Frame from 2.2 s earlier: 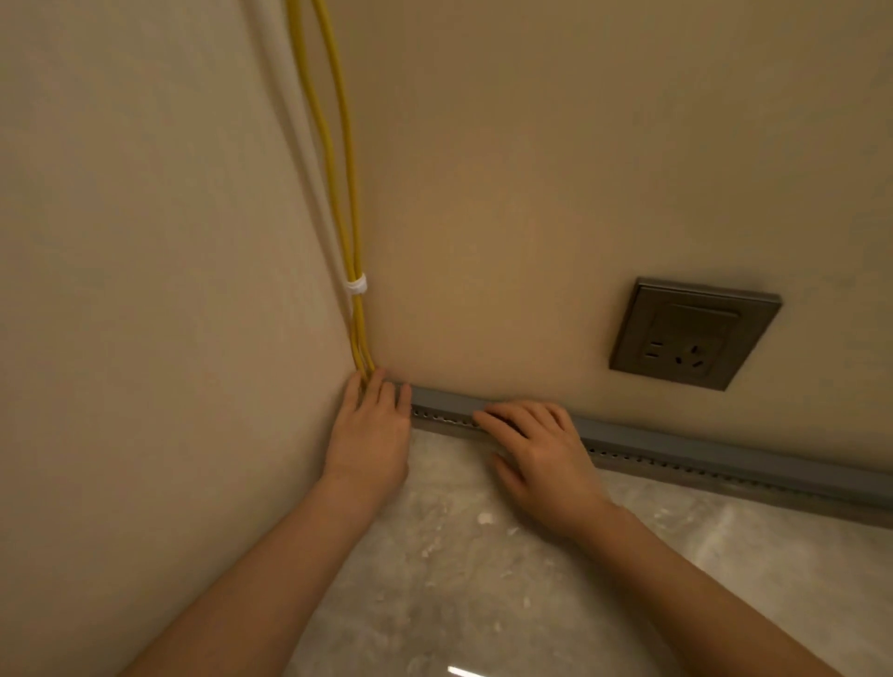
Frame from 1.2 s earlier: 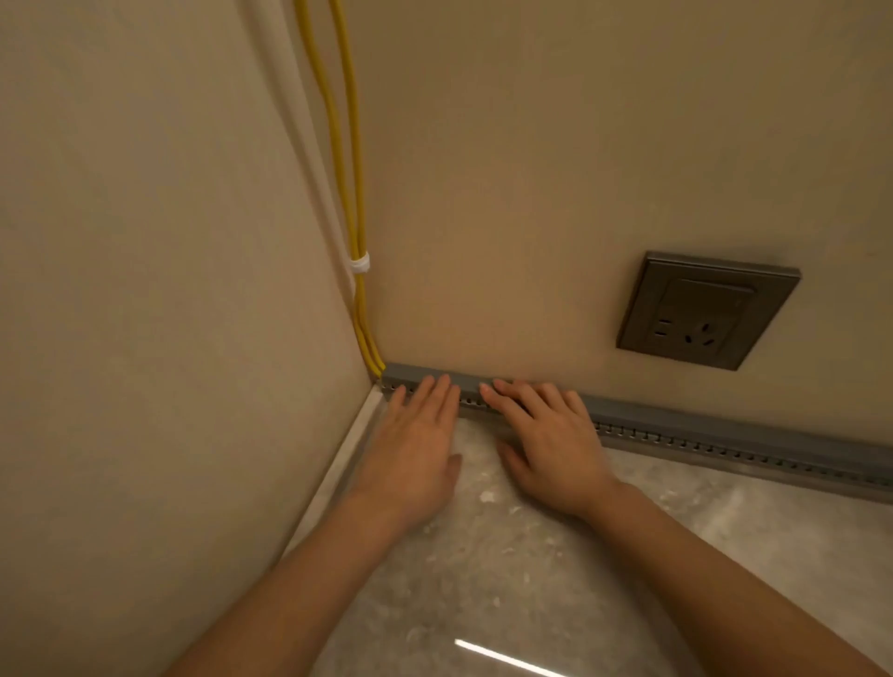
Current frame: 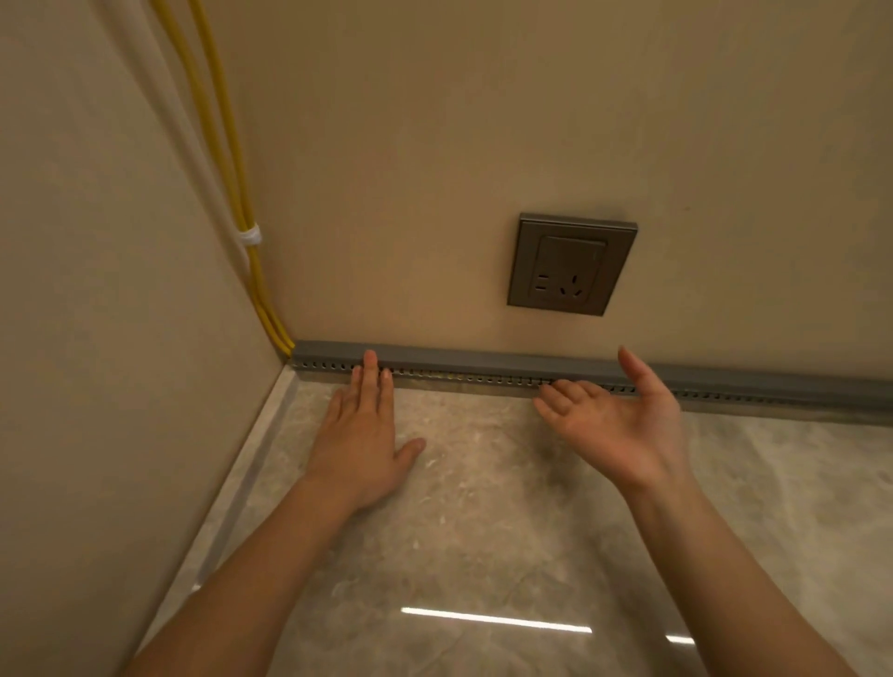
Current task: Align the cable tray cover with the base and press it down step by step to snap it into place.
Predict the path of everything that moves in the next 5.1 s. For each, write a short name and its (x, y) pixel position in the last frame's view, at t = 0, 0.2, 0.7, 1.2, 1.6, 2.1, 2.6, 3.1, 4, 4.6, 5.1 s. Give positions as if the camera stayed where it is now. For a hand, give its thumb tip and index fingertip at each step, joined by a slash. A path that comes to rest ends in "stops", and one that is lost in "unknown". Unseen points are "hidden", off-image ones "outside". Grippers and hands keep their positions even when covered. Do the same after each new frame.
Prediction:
long gray cable tray cover: (593, 371) (596, 370) (607, 367) (618, 370) (637, 371) (642, 371) (664, 374) (674, 373) stops
left hand: (425, 428)/(382, 361) (420, 409)/(392, 365) (513, 357)/(536, 390) (512, 358)/(535, 378) (513, 360)/(533, 377) (510, 358)/(542, 392) (595, 361)/(619, 390) (595, 364)/(628, 389) (590, 361)/(609, 388) (608, 363)/(637, 383) (617, 366)/(652, 388)
right hand: (609, 348)/(564, 379) (600, 365)/(561, 377) (600, 377)/(554, 359) (606, 389)/(569, 388) (632, 368)/(613, 396) (628, 376)/(624, 382) (625, 377)/(619, 384) (695, 375)/(667, 397) (701, 386)/(705, 380) (704, 380)/(704, 387) (813, 379)/(780, 408)

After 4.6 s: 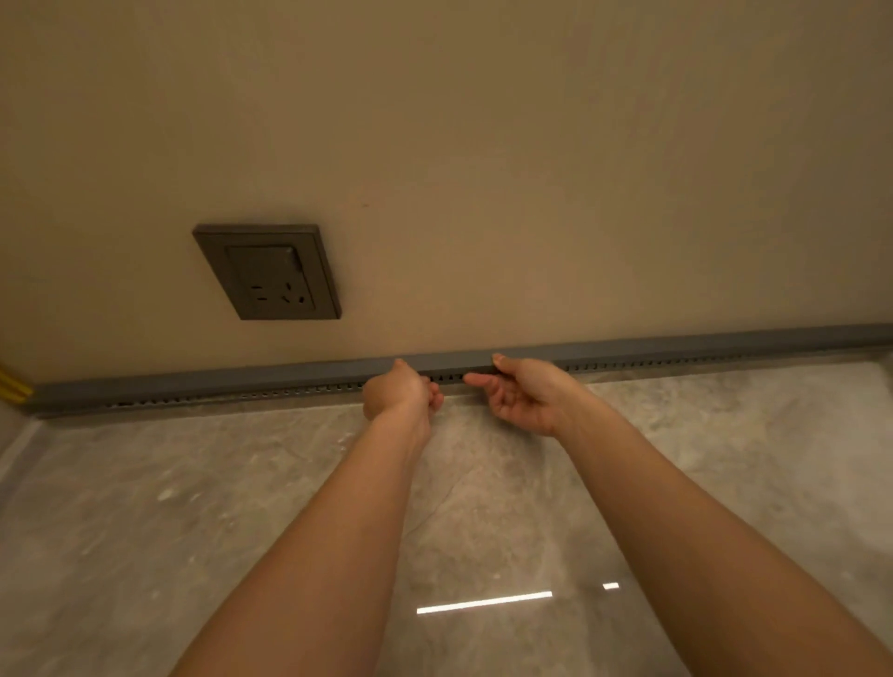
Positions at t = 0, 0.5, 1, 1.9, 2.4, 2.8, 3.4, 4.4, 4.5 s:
long gray cable tray cover: (460, 363) (461, 361) (466, 359) (501, 359) (512, 358) (525, 356) (509, 358) (530, 356) (537, 356)
right hand: (489, 362)/(484, 369) (576, 347)/(551, 379) (562, 358)/(563, 369) (568, 348)/(563, 382) (630, 342)/(619, 372) (618, 343)/(611, 371) (620, 353)/(613, 357) (641, 345)/(632, 369) (661, 345)/(653, 370)

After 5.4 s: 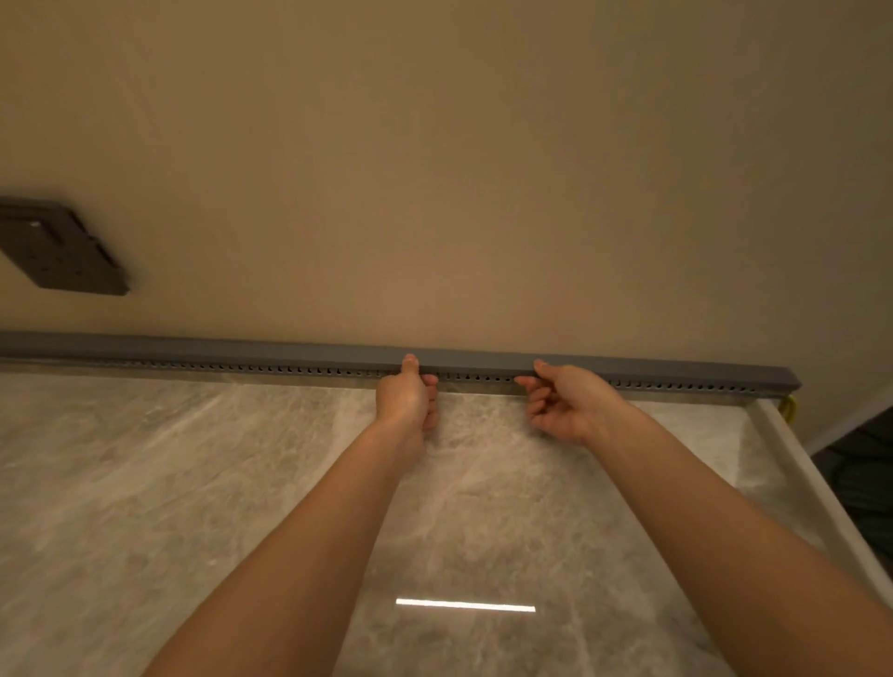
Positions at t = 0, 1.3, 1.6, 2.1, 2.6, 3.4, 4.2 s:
long gray cable tray cover: (363, 357) (428, 360) (432, 360) (459, 360) (485, 363) (485, 363) (397, 369)
left hand: (408, 354)/(436, 381) (482, 360)/(505, 370) (480, 357)/(499, 369) (537, 359)/(566, 391) (562, 360)/(589, 381) (554, 360)/(558, 375) (503, 379)/(517, 406)
right hand: (527, 366)/(516, 377) (608, 366)/(592, 389) (609, 369)/(597, 375) (608, 370)/(595, 382) (616, 372)/(607, 403) (761, 366)/(791, 375) (671, 365)/(727, 358)

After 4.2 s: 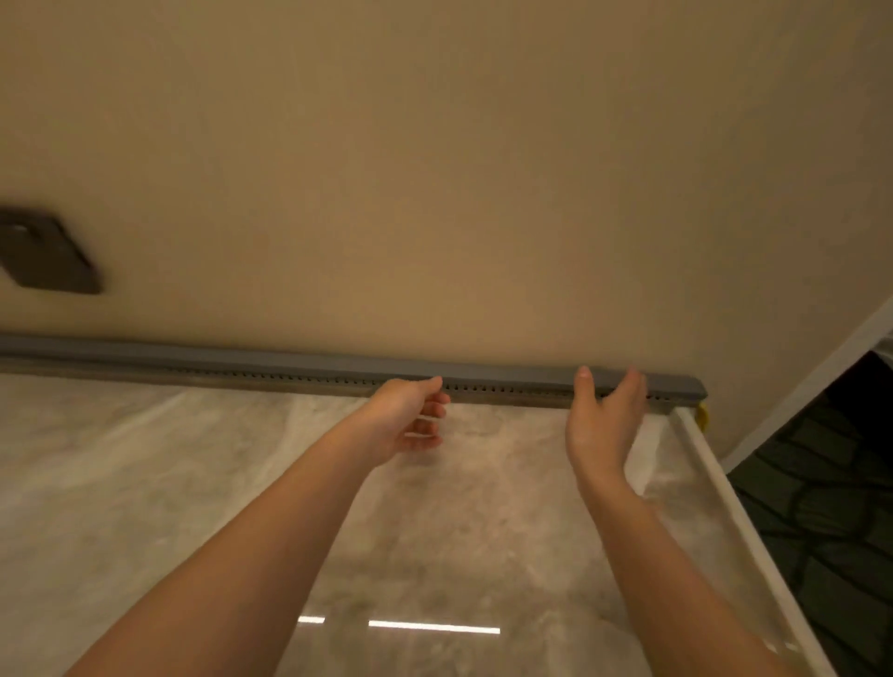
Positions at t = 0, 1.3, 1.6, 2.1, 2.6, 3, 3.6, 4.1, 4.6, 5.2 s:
long gray cable tray cover: (342, 366) outside outside outside outside outside (24, 337) (22, 337) (81, 340) (139, 343)
left hand: (440, 379)/(449, 402) outside outside outside outside outside outside/(6, 349) outside (59, 342)/(60, 369) (70, 343)/(80, 366)
right hand: (587, 368)/(638, 364) outside outside outside outside outside (12, 388)/(11, 394) (84, 349)/(53, 363) (132, 360)/(101, 386) (254, 354)/(224, 373)

